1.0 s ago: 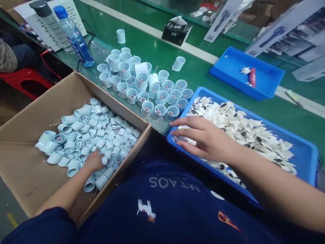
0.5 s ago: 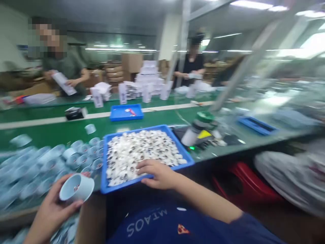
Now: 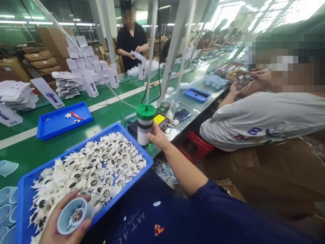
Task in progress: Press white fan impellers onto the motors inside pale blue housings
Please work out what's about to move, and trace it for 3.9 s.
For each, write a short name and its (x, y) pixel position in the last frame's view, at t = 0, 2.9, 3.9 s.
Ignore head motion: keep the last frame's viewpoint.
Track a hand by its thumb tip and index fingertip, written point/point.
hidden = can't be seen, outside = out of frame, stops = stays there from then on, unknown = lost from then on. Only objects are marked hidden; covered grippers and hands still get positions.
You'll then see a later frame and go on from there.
white dispenser bottle with green cap: (145, 125) (137, 124) (137, 124)
pale blue motor housing: (74, 216) (37, 232) (77, 216)
left hand: (89, 210)/(82, 190) (60, 211)/(37, 210) (88, 209)/(76, 200)
right hand: (146, 134)/(146, 119) (93, 211)/(94, 208) (89, 192)/(86, 189)

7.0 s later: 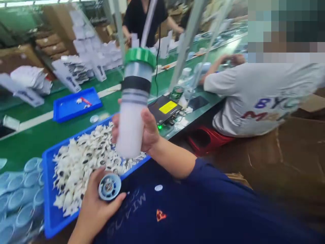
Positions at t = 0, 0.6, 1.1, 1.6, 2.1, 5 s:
white dispenser bottle with green cap: (135, 102) (90, 129) (140, 106) (136, 109) (136, 109) hidden
pale blue motor housing: (110, 186) (124, 192) (95, 189) (58, 200) (75, 191) (87, 131)
left hand: (119, 187)/(106, 171) (128, 181)/(121, 179) (104, 187)/(92, 169) (70, 185)/(54, 181) (75, 185)/(65, 182) outside
right hand: (135, 109)/(116, 121) (91, 143)/(91, 147) (141, 121)/(133, 120) (104, 163)/(97, 159) (77, 158)/(80, 157) unknown

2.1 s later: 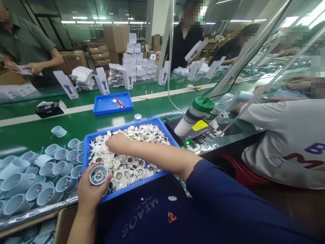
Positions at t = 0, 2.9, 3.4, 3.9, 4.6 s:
white dispenser bottle with green cap: (193, 116) hidden hidden hidden (165, 132)
pale blue motor housing: (99, 176) (118, 125) stops
pale blue motor housing: hidden hidden outside (71, 239) (140, 213)
left hand: (109, 170)/(100, 164) outside (15, 235)/outside (83, 240)/(58, 209) (152, 210)/(142, 198)

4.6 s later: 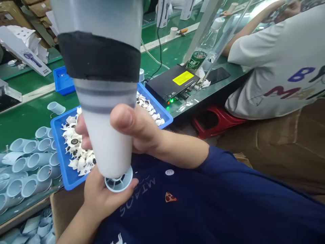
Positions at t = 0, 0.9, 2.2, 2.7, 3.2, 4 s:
white dispenser bottle with green cap: (104, 78) (86, 87) (169, 58) stops
pale blue motor housing: (119, 180) (117, 176) (60, 171) (79, 147) (74, 156) (85, 144)
white fan impeller: hidden hidden hidden hidden (66, 140) (89, 137)
left hand: (131, 174)/(121, 167) (130, 172)/(120, 167) (72, 167)/(47, 169) (89, 153)/(77, 137) (87, 157)/(65, 149) (96, 143)/(84, 130)

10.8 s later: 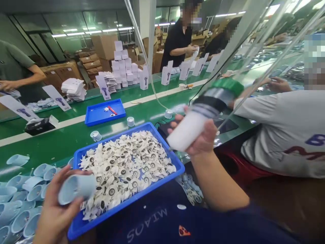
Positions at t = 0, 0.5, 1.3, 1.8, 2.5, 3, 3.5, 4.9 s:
white dispenser bottle with green cap: (202, 115) (143, 128) (162, 114) (189, 126) stops
pale blue motor housing: hidden (131, 194) (123, 183) hidden hidden (117, 189) (117, 184) (116, 172)
white fan impeller: hidden hidden hidden hidden hidden (133, 172) (120, 183) (115, 172)
right hand: (202, 118)/(179, 111) (129, 145)/(121, 142) (158, 131)/(149, 126) unknown

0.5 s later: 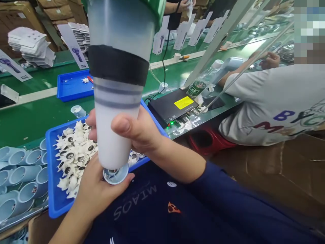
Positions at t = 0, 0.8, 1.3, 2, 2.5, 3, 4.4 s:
white dispenser bottle with green cap: (119, 81) (154, 74) (184, 98) stops
pale blue motor housing: (116, 174) (108, 163) hidden hidden (102, 170) (101, 166) (97, 153)
white fan impeller: hidden hidden hidden hidden (118, 152) (104, 164) (97, 153)
left hand: (131, 170)/(122, 158) (117, 164)/(108, 148) unknown

